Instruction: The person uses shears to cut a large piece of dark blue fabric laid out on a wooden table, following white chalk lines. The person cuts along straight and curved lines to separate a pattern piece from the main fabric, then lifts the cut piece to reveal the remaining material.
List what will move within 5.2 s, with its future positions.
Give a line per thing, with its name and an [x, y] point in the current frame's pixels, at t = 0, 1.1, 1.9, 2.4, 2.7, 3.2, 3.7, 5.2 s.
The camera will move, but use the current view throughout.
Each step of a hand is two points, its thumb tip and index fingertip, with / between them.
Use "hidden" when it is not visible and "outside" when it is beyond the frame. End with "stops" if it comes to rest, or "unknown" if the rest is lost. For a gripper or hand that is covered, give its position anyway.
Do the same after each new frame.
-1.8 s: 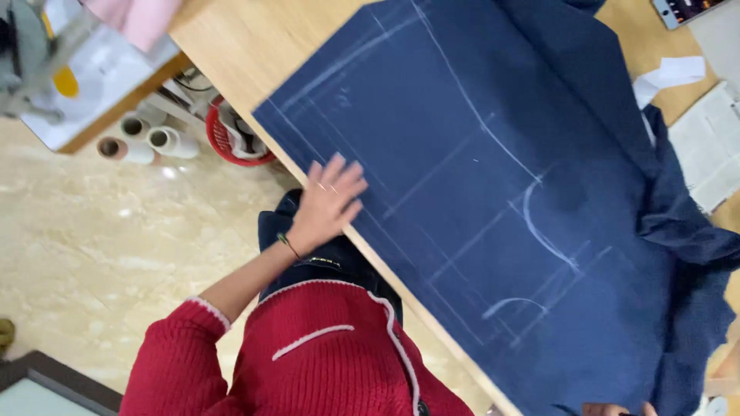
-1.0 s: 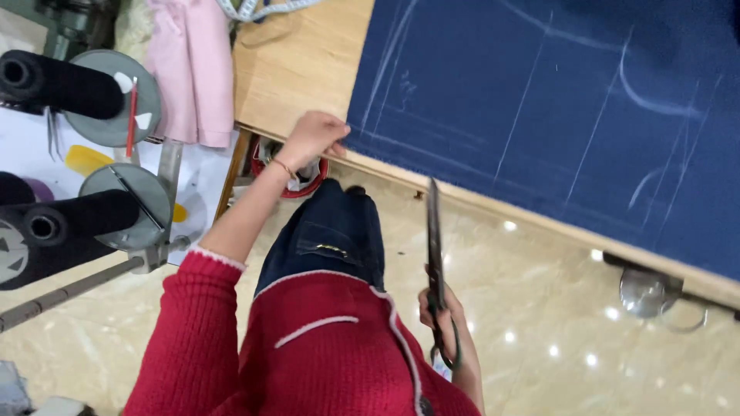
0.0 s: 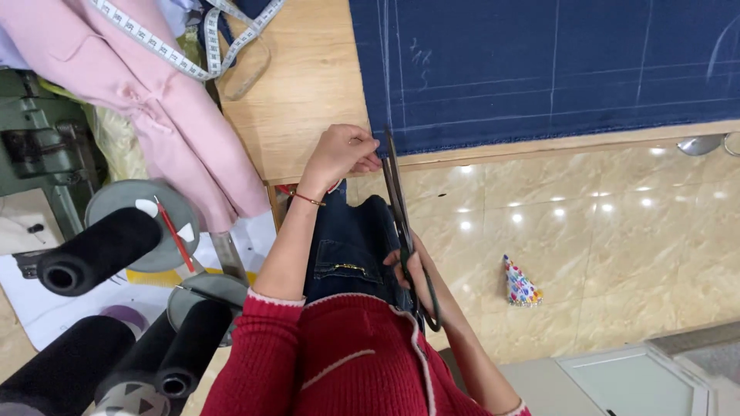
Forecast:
large black tailor's shears: [404, 231] [391, 212] [389, 186] [387, 167] [386, 160] [387, 130] [385, 90] [377, 6]
large chalk-marked dark blue fabric: [555, 67] [538, 85] [539, 71] [542, 63] [546, 57] [557, 50] [568, 42] [577, 27]
left hand: [379, 146]/[380, 146] [378, 150]/[380, 152] [376, 156]/[378, 158] [375, 159]/[374, 160] [376, 159]/[371, 161] [368, 160]/[366, 160] [367, 163]/[360, 163] [366, 164]/[360, 168]
right hand: [416, 252]/[400, 223] [393, 230]/[381, 214] [393, 202]/[369, 209] [390, 178]/[371, 195] [391, 178]/[373, 196] [390, 145]/[373, 169] [385, 102]/[366, 130] [375, 2]/[356, 51]

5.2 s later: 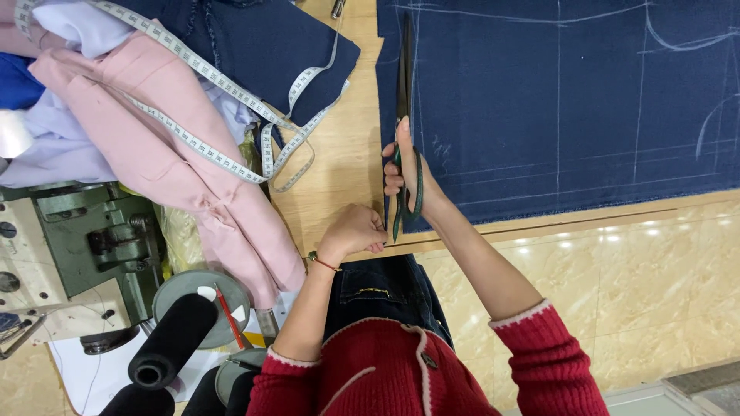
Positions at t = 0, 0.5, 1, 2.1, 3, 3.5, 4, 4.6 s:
large black tailor's shears: [404, 121] [404, 104] [407, 89] [528, 271] [625, 291] [672, 288] [658, 266] [710, 285]
left hand: [390, 240]/[384, 242] [390, 239]/[384, 242] [389, 240]/[385, 241] [346, 174]/[336, 160] [416, 214]/[406, 216] [415, 213]/[406, 213] [454, 211]/[451, 205] [649, 217]/[659, 204]
right hand: [403, 122]/[384, 152] [403, 106]/[386, 139] [405, 93]/[390, 128] [539, 291]/[502, 288] [638, 303]/[599, 294] [699, 294]/[643, 311] [697, 289]/[635, 258] outside/[685, 295]

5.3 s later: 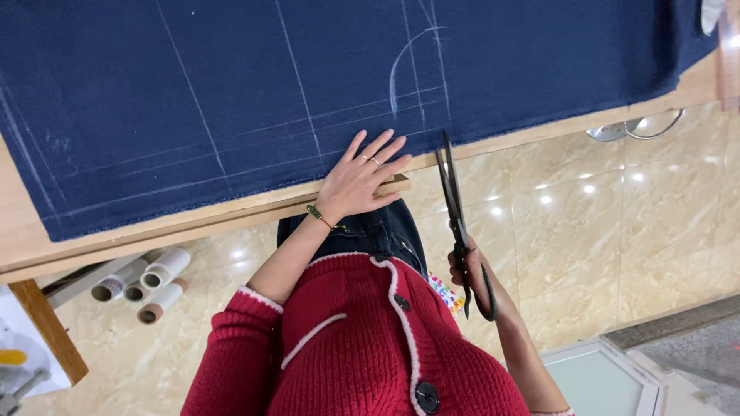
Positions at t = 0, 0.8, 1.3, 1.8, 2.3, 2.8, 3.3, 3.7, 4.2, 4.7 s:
large black tailor's shears: [459, 229] [462, 202] [463, 197] [460, 195] [494, 185] [534, 113] [526, 78] [528, 74] [512, 80] [513, 79]
large chalk-marked dark blue fabric: [324, 75] [324, 75] [324, 75] [324, 75] [321, 59] [383, 28] [393, 6] stops
left hand: [402, 197]/[413, 157] [399, 196]/[417, 158] [400, 197]/[417, 157] [399, 196]/[416, 157] [425, 157]/[425, 141] [436, 131]/[431, 123] stops
right hand: [473, 250]/[444, 240] [470, 221]/[450, 207] [469, 210]/[451, 198] [464, 210]/[447, 204] [514, 195]/[483, 206] [562, 112]/[536, 126] [559, 72]/[525, 84] [555, 72]/[526, 76] [542, 76]/[513, 79] [537, 78]/[514, 76]

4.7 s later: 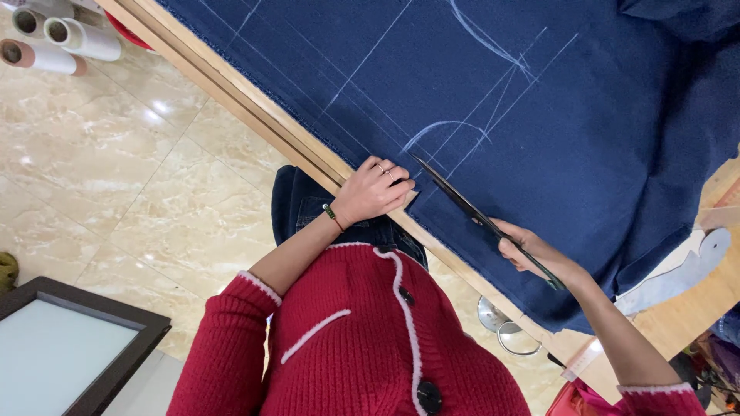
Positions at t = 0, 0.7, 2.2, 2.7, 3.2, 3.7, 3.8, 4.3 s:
large black tailor's shears: [483, 220] [483, 221] [474, 229] [388, 246] [347, 208] [349, 208] [349, 208] [351, 190]
large chalk-marked dark blue fabric: [468, 90] [467, 93] [466, 91] [412, 51] [397, 19] [395, 21] [394, 20] [396, 7]
left hand: [410, 188]/[408, 186] [407, 188]/[408, 185] [394, 175]/[396, 170] [372, 150]/[367, 143] [361, 149]/[360, 139] [359, 144]/[357, 134] [358, 142]/[357, 132] [356, 136]/[353, 127]
right hand: [496, 235]/[484, 219] [494, 237]/[488, 220] [490, 251]/[473, 236] [391, 274]/[375, 243] [333, 227]/[329, 207] [335, 215]/[340, 203] [335, 215]/[340, 204] [338, 195]/[331, 188]

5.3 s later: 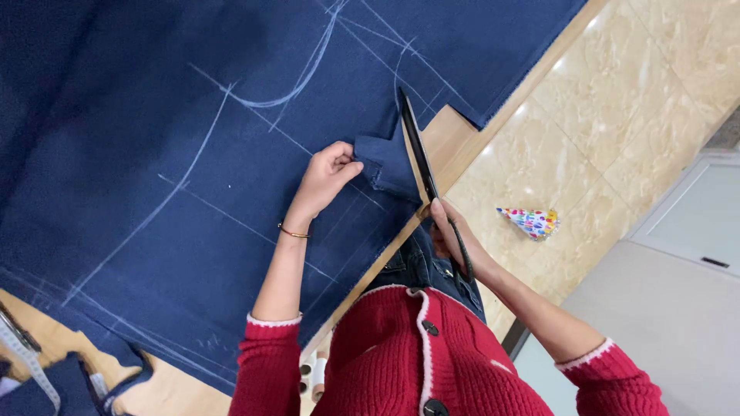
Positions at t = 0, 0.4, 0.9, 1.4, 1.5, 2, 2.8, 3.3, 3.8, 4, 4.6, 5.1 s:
large black tailor's shears: [428, 183] [415, 177] [403, 169] [389, 165] [388, 158] [381, 151] [380, 136] [381, 134] [446, 146] [481, 130] [492, 64] [478, 61]
large chalk-marked dark blue fabric: [254, 133] [243, 122] [238, 122] [238, 118] [236, 118] [240, 119] [238, 118] [240, 117] [254, 126] [272, 131] [323, 82] [323, 82]
left hand: [362, 165]/[362, 161] [354, 161]/[359, 159] [348, 157]/[352, 155] [339, 152]/[342, 150] [338, 151]/[341, 148] [332, 151]/[336, 141] [332, 151]/[336, 140] [334, 149]/[338, 139] [345, 150]/[351, 145] [396, 155]/[392, 150] [410, 75]/[386, 45] [411, 74]/[387, 42]
right hand: [434, 200]/[422, 220] [415, 192]/[402, 213] [400, 180]/[384, 202] [387, 171]/[366, 193] [384, 165]/[362, 188] [379, 157]/[353, 175] [381, 141]/[353, 161] [380, 141]/[353, 162] [463, 144]/[429, 174] [496, 121]/[471, 154] [515, 68]/[501, 93] [498, 70]/[487, 92]

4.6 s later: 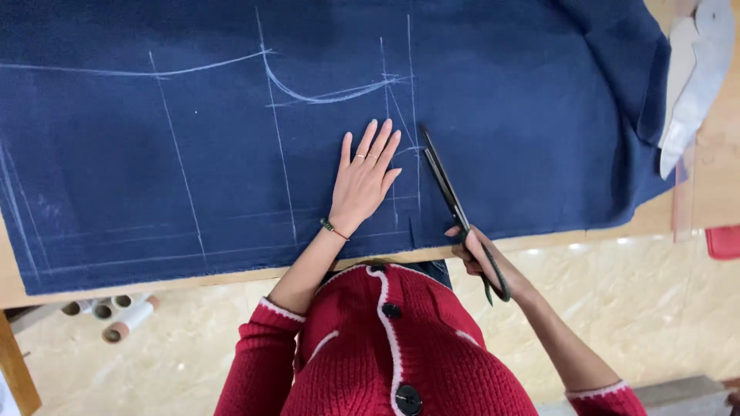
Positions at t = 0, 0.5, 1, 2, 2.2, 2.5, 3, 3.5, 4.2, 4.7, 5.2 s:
large black tailor's shears: [458, 214] [452, 203] [450, 205] [441, 171] [440, 169] [438, 160] [452, 158] [496, 53] [473, 34] stops
right hand: [467, 231]/[448, 237] [456, 222]/[441, 228] [452, 219]/[441, 232] [442, 189]/[436, 203] [442, 185]/[434, 202] [439, 176]/[434, 197] [456, 169]/[449, 183] [524, 62]/[493, 53] [506, 34]/[466, 34] [505, 37]/[468, 40] [505, 39]/[470, 40]

